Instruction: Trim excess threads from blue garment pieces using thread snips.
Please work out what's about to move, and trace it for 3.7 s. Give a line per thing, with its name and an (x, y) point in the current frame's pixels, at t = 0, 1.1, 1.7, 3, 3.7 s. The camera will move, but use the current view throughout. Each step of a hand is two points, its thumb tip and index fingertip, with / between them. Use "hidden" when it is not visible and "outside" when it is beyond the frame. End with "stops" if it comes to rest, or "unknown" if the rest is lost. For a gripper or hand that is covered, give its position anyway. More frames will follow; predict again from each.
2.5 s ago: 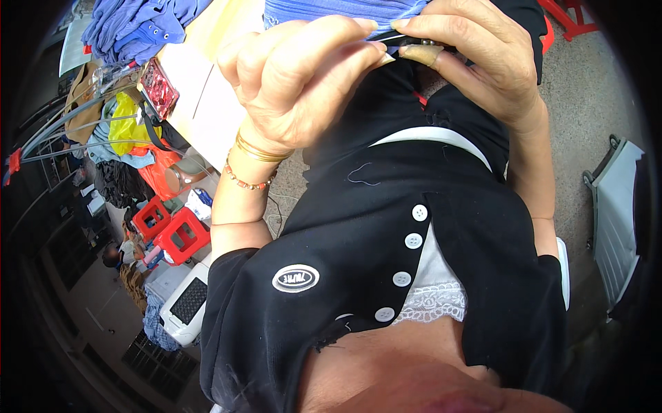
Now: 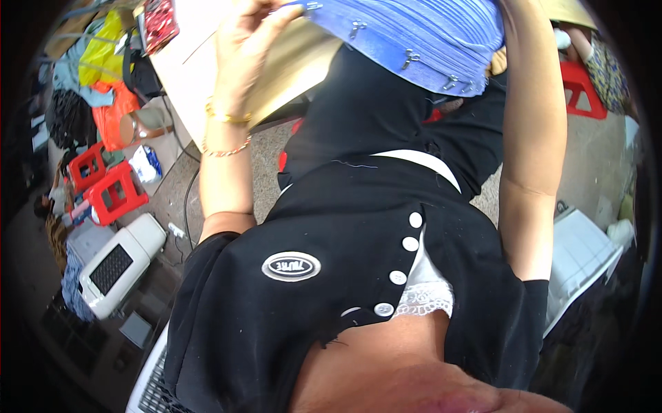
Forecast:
black thread snips: hidden (458, 65) (444, 63) (480, 91) hidden
blue pleated garment with metal hooks: (419, 36) (432, 34) (425, 35) (455, 56) (430, 50)
left hand: (278, 14)/(279, 3) (376, 48)/(384, 33) (377, 56)/(383, 43) (412, 65)/(429, 58) outside

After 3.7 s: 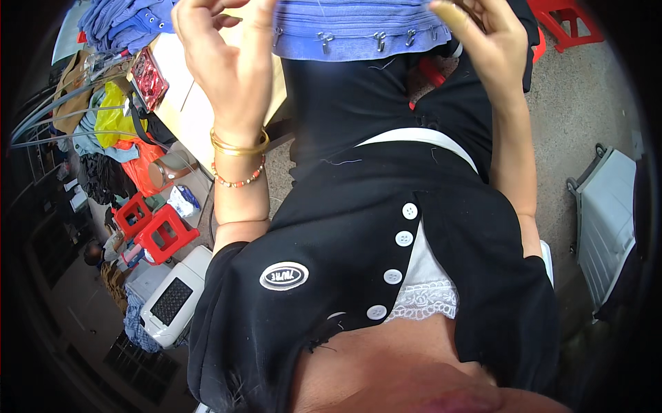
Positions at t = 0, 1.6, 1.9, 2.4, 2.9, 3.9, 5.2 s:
black thread snips: hidden outside outside outside outside outside (303, 5)
blue pleated garment with metal hooks: (357, 23) outside outside outside outside outside (292, 1)
left hand: outside (311, 7)/outside (305, 13)/outside (307, 15)/outside (312, 14)/(296, 1) (299, 21)/(297, 4) (260, 17)/(238, 8)
right hand: (429, 9)/outside (401, 10)/outside (399, 13)/outside (402, 11)/outside (403, 13)/outside (394, 9)/outside (327, 13)/outside

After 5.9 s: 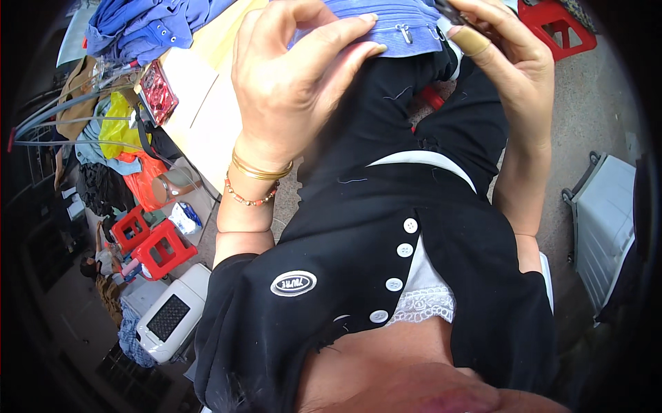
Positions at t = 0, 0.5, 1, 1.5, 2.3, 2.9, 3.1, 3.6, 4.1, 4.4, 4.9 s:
black thread snips: (457, 18) (434, 39) (432, 43) (446, 24) (444, 42) (444, 39) (434, 40) (418, 40) (416, 41) (425, 39) (390, 22)
blue pleated garment with metal hooks: (381, 19) (376, 15) (372, 14) (347, 30) (361, 21) (378, 19) (381, 19) (377, 18) (374, 21) (366, 25) (350, 19)
left hand: (365, 52)/(369, 21) (364, 36)/(365, 29) (390, 64)/(388, 55) (279, 65)/(280, 54) (328, 42)/(316, 18) (373, 34)/(366, 23) (349, 35)/(357, 21) (350, 42)/(355, 31) (348, 40)/(350, 30) (329, 34)/(323, 26) (306, 25)/(308, 13)
right hand: (472, 48)/(470, 6) (427, 59)/(424, 16) (429, 58)/(427, 24) (454, 51)/(453, 14) (439, 62)/(430, 24) (436, 60)/(425, 18) (430, 64)/(419, 19) (417, 63)/(407, 18) (417, 58)/(410, 23) (421, 57)/(418, 21) (402, 41)/(390, 3)

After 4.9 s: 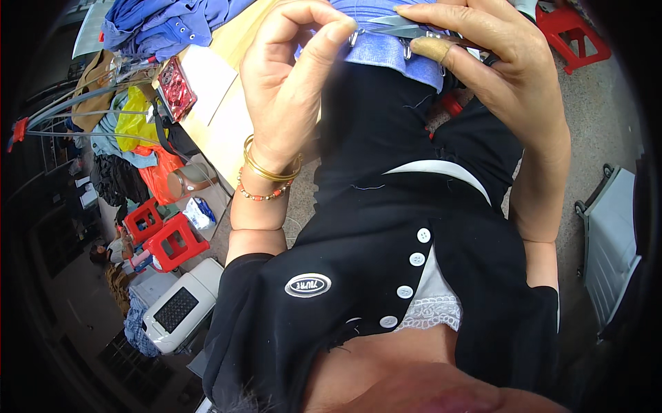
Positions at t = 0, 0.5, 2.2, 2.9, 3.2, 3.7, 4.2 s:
black thread snips: (416, 29) (410, 27) (498, 48) (471, 74) (468, 73) (489, 57) (491, 74)
blue pleated garment with metal hooks: (374, 23) (372, 15) (419, 34) (406, 21) (396, 20) (385, 32) (413, 30)
left hand: (331, 28)/(332, 15) (339, 28)/(342, 17) (409, 59)/(433, 26) (413, 65)/(426, 59) (412, 74)/(425, 67) (420, 169)/(405, 135) (406, 52)/(421, 42)
right hand: (427, 49)/(416, 10) (419, 43)/(407, 13) (522, 91)/(529, 55) (462, 88)/(461, 52) (461, 85)/(459, 53) (469, 71)/(472, 36) (491, 102)/(505, 80)

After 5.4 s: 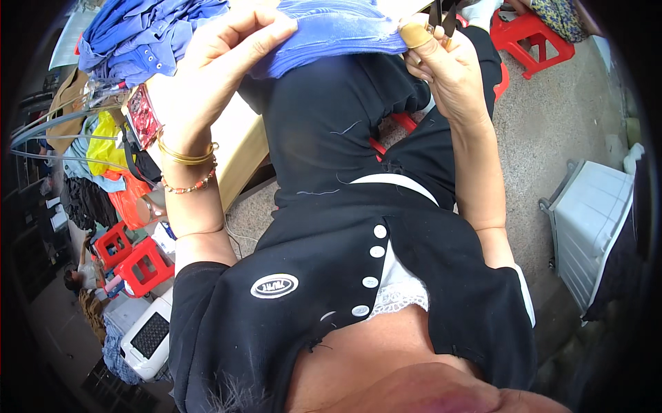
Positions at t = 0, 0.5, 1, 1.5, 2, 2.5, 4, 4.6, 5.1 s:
black thread snips: (442, 25) (460, 25) (449, 4) (419, 19) (395, 48) (396, 49) (406, 24) (403, 24) (402, 21)
blue pleated garment with metal hooks: (331, 31) (339, 24) (356, 12) (347, 24) (351, 26) (359, 21) (364, 20) (366, 23) (367, 25)
left hand: (266, 28)/(276, 30) (303, 6)/(307, 10) outside (342, 10)/outside (351, 21)/(349, 12) (372, 8)/outside (373, 8)/(367, 4) unknown
right hand: (413, 33)/(397, 37) (433, 27)/(420, 18) (427, 7)/outside (389, 23)/(388, 5) (390, 53)/(377, 36) (387, 52)/(377, 36) (395, 31)/(402, 15) (396, 29)/(405, 17) (396, 25)/(403, 17)

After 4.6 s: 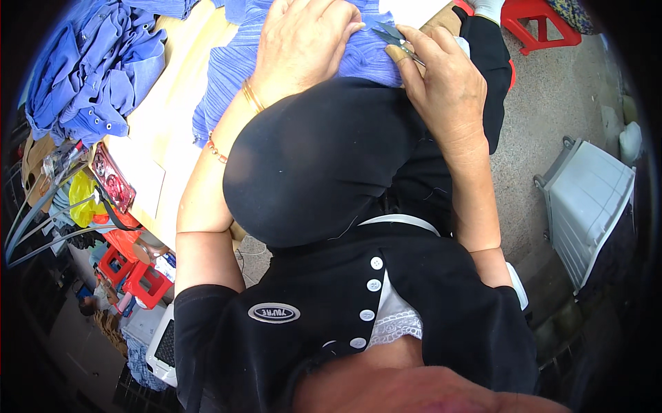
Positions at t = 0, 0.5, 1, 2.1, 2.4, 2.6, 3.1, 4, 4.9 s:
black thread snips: (401, 42) (400, 37) (387, 35) (390, 48) (386, 40) (384, 34) (370, 35) (355, 26) (338, 24)
blue pleated garment with metal hooks: (350, 50) (352, 50) (341, 51) (338, 54) (327, 51) (326, 49) (324, 53) (300, 52) (295, 55)
right hand: (392, 51)/(404, 31) (393, 45)/(402, 30) (377, 45)/(386, 24) (379, 58)/(384, 37) unknown

